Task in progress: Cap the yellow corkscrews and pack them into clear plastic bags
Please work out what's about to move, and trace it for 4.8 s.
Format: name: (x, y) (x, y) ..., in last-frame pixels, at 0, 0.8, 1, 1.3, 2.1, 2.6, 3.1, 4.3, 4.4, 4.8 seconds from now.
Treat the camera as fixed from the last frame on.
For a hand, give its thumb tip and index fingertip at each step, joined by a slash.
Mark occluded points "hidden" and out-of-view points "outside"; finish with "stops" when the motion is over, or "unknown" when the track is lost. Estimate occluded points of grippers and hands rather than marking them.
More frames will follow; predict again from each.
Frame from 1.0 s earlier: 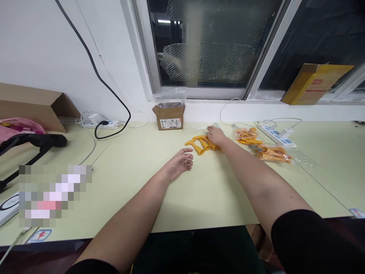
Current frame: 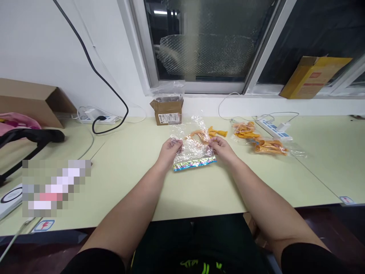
clear plastic bag with blue header: (193, 148) (192, 151) (192, 150) (193, 154) (196, 156) (196, 153) (192, 156) (188, 156) stops
left hand: (184, 141)/(179, 142) (179, 143)/(174, 138) (180, 144)/(172, 136) (180, 142)/(173, 137) (184, 147)/(181, 143) (177, 154)/(180, 148) (174, 151)/(178, 145) (192, 172)/(191, 148) stops
right hand: (206, 142)/(210, 143) (205, 150)/(207, 150) (207, 152)/(209, 150) (208, 148)/(207, 146) (210, 139)/(210, 143) (216, 139)/(219, 134) (212, 144)/(210, 141) (202, 155)/(206, 152) (202, 153)/(206, 150) (203, 148)/(206, 142)

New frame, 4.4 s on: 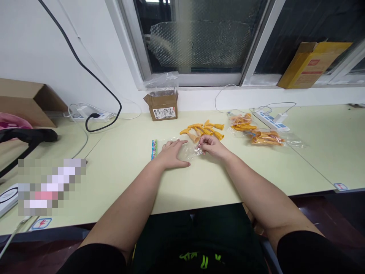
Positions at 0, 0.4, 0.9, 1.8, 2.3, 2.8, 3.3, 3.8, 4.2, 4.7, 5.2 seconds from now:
clear plastic bag with blue header: (184, 150) (184, 150) (185, 150) (184, 151) (185, 150) (184, 151) (179, 150) (181, 155) stops
left hand: (189, 165)/(188, 142) (189, 164)/(189, 144) (190, 165)/(191, 147) (190, 165)/(191, 148) (191, 164)/(191, 139) (192, 164)/(190, 136) (194, 168)/(195, 140) (192, 180)/(198, 144) (194, 172)/(193, 138) (193, 168)/(193, 139) (194, 163)/(190, 135)
right hand: (198, 147)/(202, 144) (199, 142)/(202, 136) (199, 145)/(205, 144) (201, 144)/(199, 143) (198, 149)/(196, 148) (198, 158)/(193, 157) (190, 166)/(185, 165) (192, 176)/(183, 160) (203, 148)/(198, 163) (195, 168)/(184, 156) (194, 150)/(185, 148)

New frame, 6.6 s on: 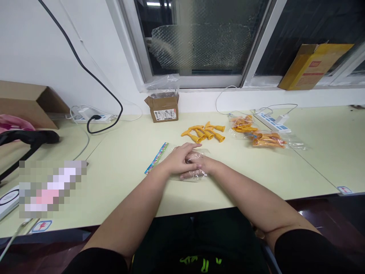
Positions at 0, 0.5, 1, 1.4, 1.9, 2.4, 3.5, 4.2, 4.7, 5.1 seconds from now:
clear plastic bag with blue header: (181, 163) (189, 163) (189, 157) (190, 159) (188, 158) (190, 157) (189, 155) (184, 157) (185, 159) (178, 158)
yellow corkscrew: (217, 135) (217, 135) (217, 135) (217, 135) (219, 137) (219, 142) (213, 137) (192, 148) (187, 154) (186, 150)
left hand: (201, 168)/(203, 146) (190, 171)/(193, 144) (186, 153)/(185, 145) (185, 151)/(183, 146) (180, 143)/(179, 145) (180, 143)/(180, 145) (177, 141)/(178, 143) (179, 142)/(181, 144) (184, 145)/(184, 146) (185, 144)/(186, 146)
right hand: (182, 178)/(175, 165) (190, 177)/(180, 155) (205, 140)/(205, 138) (216, 138)/(213, 133) (217, 136)/(222, 135) (214, 135)/(215, 136) (216, 133)/(213, 133) (202, 155)/(198, 150) (198, 150)/(195, 149) (189, 151)/(194, 151)

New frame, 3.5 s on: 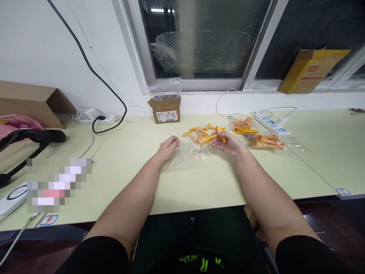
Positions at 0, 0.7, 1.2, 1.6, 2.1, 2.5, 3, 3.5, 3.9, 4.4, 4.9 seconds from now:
clear plastic bag with blue header: (189, 155) (185, 157) (186, 159) (179, 158) (178, 151) (179, 148) (178, 144) (180, 141) (179, 142) (179, 139) (180, 138)
yellow corkscrew: (213, 138) (193, 148) (188, 154) (187, 150) (183, 147) (180, 144) (177, 140) (176, 138) (175, 137) (174, 135) (174, 134)
yellow corkscrew: (205, 135) (205, 135) (205, 135) (205, 135) (205, 135) (205, 135) (206, 137) (214, 136) (200, 159) (198, 141) (191, 153)
left hand: (178, 141)/(179, 143) (180, 142)/(182, 145) (185, 145)/(185, 147) (186, 145)/(187, 147) (189, 145)/(191, 147) (188, 146)/(188, 139) (204, 169)/(207, 150) (184, 146)/(184, 140) (183, 144)/(183, 144) (184, 152)/(187, 142) (183, 148)/(185, 143)
right hand: (217, 134)/(213, 135) (202, 155)/(198, 150) (198, 150)/(196, 149) (190, 151)/(194, 151) (187, 167)/(181, 158) (193, 160)/(190, 160) (208, 143)/(206, 139) (215, 138)/(218, 136) (208, 156)/(203, 153) (205, 143)/(203, 138) (193, 160)/(186, 150)

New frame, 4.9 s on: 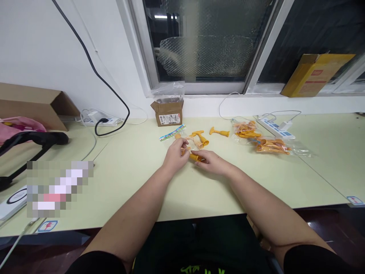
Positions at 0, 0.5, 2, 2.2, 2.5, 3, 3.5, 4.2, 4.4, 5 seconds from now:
clear plastic bag with blue header: (182, 142) (184, 143) (190, 151) (190, 151) (190, 152) (191, 151) (191, 149) (191, 148) stops
yellow corkscrew: (194, 157) (194, 154) (194, 157) (194, 159) (196, 159) (197, 157) (204, 158) (202, 154) (204, 153) (205, 146)
right hand: (196, 164)/(189, 153) (192, 160)/(186, 149) (197, 156)/(197, 153) (195, 162)/(195, 156) (196, 165)/(195, 162) (201, 163)/(200, 160) (199, 151)/(204, 152) (202, 144)/(204, 148) (204, 142)/(207, 147) (210, 140)/(212, 141)

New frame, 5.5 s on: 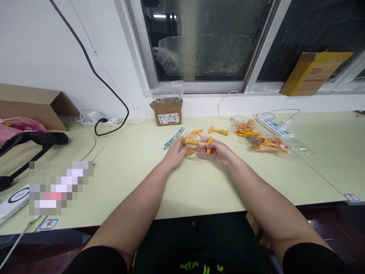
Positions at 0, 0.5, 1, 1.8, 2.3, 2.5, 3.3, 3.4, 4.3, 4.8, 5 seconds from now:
clear plastic bag with blue header: (187, 145) (185, 145) (187, 144) (186, 144) (187, 143) (183, 142) (178, 141) stops
yellow corkscrew: hidden hidden hidden hidden (179, 142) (176, 141) (171, 139) stops
yellow corkscrew: (199, 143) (193, 152) (188, 142) (187, 141) (186, 140) (181, 138) (178, 136) stops
yellow corkscrew: hidden hidden hidden hidden hidden (200, 141) (200, 145) (201, 146) (203, 162) (218, 158) (215, 161)
left hand: (187, 146)/(187, 141) (191, 149)/(193, 140) (197, 162)/(203, 144) (192, 150)/(190, 146) (194, 159)/(201, 156) (194, 156)/(200, 154) (190, 148)/(187, 149) stops
right hand: (206, 147)/(205, 141) (199, 159)/(190, 157) (193, 159)/(184, 151) (194, 159)/(186, 157) (193, 154)/(191, 156) (193, 157)/(190, 158) (203, 149)/(205, 149) (206, 150)/(208, 150) (199, 159)/(199, 153) (213, 155)/(214, 149) (208, 156)/(210, 152)

